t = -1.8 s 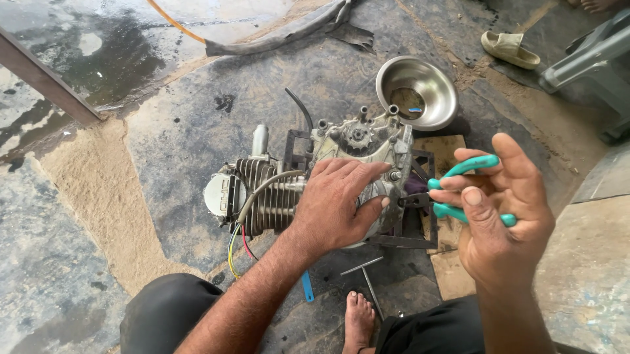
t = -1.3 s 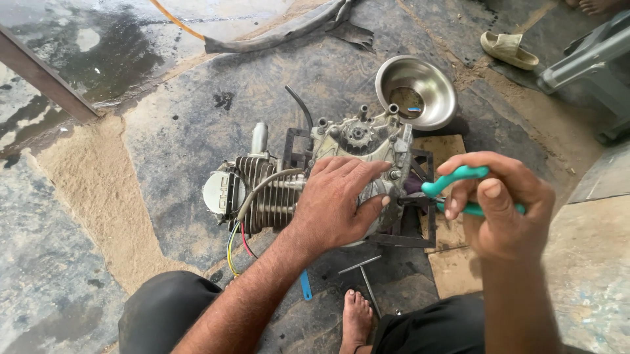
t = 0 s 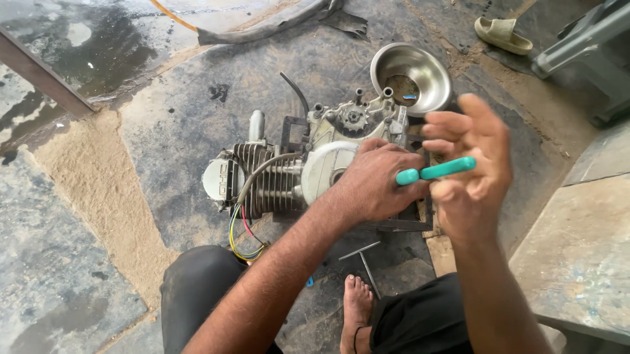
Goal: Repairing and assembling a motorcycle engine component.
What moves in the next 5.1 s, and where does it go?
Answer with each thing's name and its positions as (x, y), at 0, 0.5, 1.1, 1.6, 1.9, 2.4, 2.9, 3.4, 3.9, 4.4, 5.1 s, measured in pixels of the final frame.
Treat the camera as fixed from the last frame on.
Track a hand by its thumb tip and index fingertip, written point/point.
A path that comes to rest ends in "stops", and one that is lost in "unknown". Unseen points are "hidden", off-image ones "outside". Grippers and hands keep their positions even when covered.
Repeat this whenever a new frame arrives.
teal-handled pliers: (425, 175) (423, 174) (427, 175) (427, 170) (433, 166) (441, 166) (452, 175) (446, 176) (444, 182) (442, 190) (438, 190)
left hand: (425, 187)/(415, 181) (424, 197)/(421, 165) (434, 210)/(428, 180) (443, 197)/(437, 177) (440, 190)/(430, 177) (439, 198)/(445, 153) (447, 178)/(441, 172) (441, 173)/(446, 157) (445, 178)/(451, 161) (444, 187)/(456, 165) (443, 187)/(454, 172)
right hand: (432, 194)/(459, 118) (407, 180)/(460, 114) (442, 169)/(433, 133) (444, 159)/(438, 131) (389, 169)/(492, 118) (444, 166)/(472, 113) (472, 188)/(485, 123) (462, 185)/(497, 146) (460, 199)/(503, 160) (456, 208)/(509, 176) (455, 193)/(519, 170)

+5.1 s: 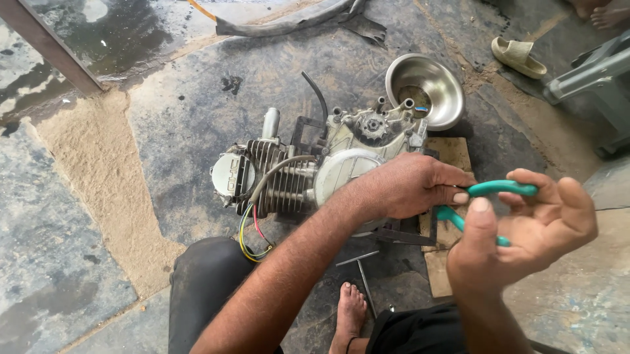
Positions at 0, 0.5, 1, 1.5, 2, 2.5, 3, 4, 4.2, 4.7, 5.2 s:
teal-handled pliers: (464, 204) (461, 187) (471, 190) (470, 192) (462, 191) (447, 183) (457, 193) (465, 184) (466, 186) (465, 193) (458, 188)
left hand: (468, 201)/(478, 186) (454, 193)/(460, 172) (461, 193)/(465, 175) (455, 193)/(461, 177) (457, 213)/(452, 185) (455, 202)/(443, 186) (445, 231)/(448, 195) (454, 184)/(450, 171) (457, 187)/(452, 173) (455, 192)/(458, 176) (459, 184)/(463, 168)
right hand: (484, 209)/(556, 191) (499, 169)/(538, 155) (499, 205)/(515, 156) (492, 208)/(511, 154) (526, 185)/(480, 176) (472, 208)/(516, 139) (453, 201)/(482, 155) (479, 196)/(514, 146) (479, 195)/(514, 152) (463, 198)/(505, 163) (461, 212)/(538, 131)

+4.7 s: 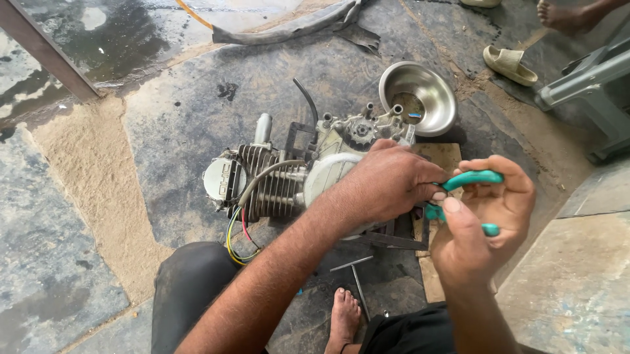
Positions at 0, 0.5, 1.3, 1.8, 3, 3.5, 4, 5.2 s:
left hand: (442, 197)/(446, 182) (445, 190)/(451, 174) (439, 201)/(429, 187) (433, 200)/(433, 186) (438, 193)/(447, 174) (439, 203)/(429, 192) (444, 195)/(449, 175) (439, 199)/(446, 182)
right hand: (449, 203)/(488, 169) (446, 217)/(517, 137) (479, 182)/(487, 149) (479, 211)/(474, 159) (464, 202)/(490, 146) (494, 179)/(481, 166) (489, 192)/(497, 150) (487, 180)/(483, 160)

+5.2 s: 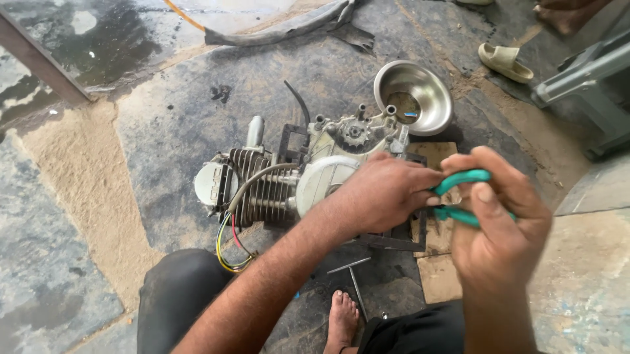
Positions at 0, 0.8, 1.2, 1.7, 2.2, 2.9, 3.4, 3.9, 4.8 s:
left hand: (436, 202)/(443, 185) (431, 190)/(447, 173) (430, 189)/(449, 171) (431, 193)/(448, 174) (434, 203)/(434, 189) (434, 193)/(452, 179) (436, 192)/(450, 184) (438, 195)/(449, 189) (431, 196)/(440, 184)
right hand: (483, 184)/(480, 164) (477, 188)/(489, 153) (479, 189)/(493, 153) (482, 188)/(490, 156) (521, 185)/(483, 168) (495, 193)/(498, 170) (459, 201)/(518, 154) (470, 194)/(513, 156) (466, 178)/(491, 164)

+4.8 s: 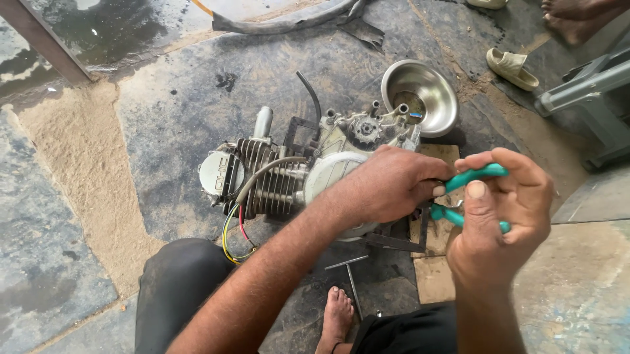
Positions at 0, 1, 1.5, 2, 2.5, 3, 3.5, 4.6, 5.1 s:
teal-handled pliers: (454, 199) (459, 199) (452, 205) (467, 200) (458, 200) (453, 204) (454, 208) (467, 203) (461, 203)
left hand: (441, 194)/(450, 182) (443, 197)/(451, 179) (441, 199)/(454, 185) (438, 209)/(437, 192) (443, 195)/(455, 178) (445, 200)/(457, 183) (443, 200)/(461, 184) (441, 216)/(434, 200) (443, 200)/(453, 184)
right hand: (484, 178)/(509, 164) (486, 214)/(521, 157) (484, 200)/(521, 176) (512, 206)/(498, 190) (487, 198)/(519, 156) (489, 199)/(521, 168) (480, 204)/(526, 176) (519, 207)/(496, 193) (500, 200)/(506, 173)

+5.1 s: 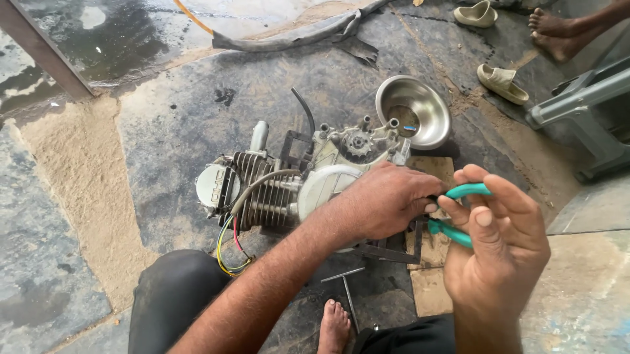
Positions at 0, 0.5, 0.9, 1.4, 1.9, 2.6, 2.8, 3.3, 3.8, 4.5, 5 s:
teal-handled pliers: (448, 212) (438, 217) (441, 218) (441, 212) (447, 211) (444, 218) (442, 214) (439, 215) (438, 220) (439, 230) (440, 201)
left hand: (432, 210)/(441, 195) (433, 211)/(444, 197) (432, 210)/(447, 196) (418, 217)/(422, 203) (429, 209)/(449, 186) (430, 209)/(449, 194) (433, 209)/(445, 194) (430, 209)/(448, 192) (430, 212)/(448, 196) (427, 247)/(434, 219) (449, 218)/(442, 203)
right hand: (481, 209)/(486, 184) (472, 215)/(491, 193) (469, 216)/(494, 195) (475, 201)/(457, 190) (470, 214)/(480, 179) (468, 208)/(487, 187) (473, 209)/(493, 189) (468, 211)/(490, 189) (459, 217)/(506, 197) (457, 241)/(443, 232) (420, 215)/(497, 162)

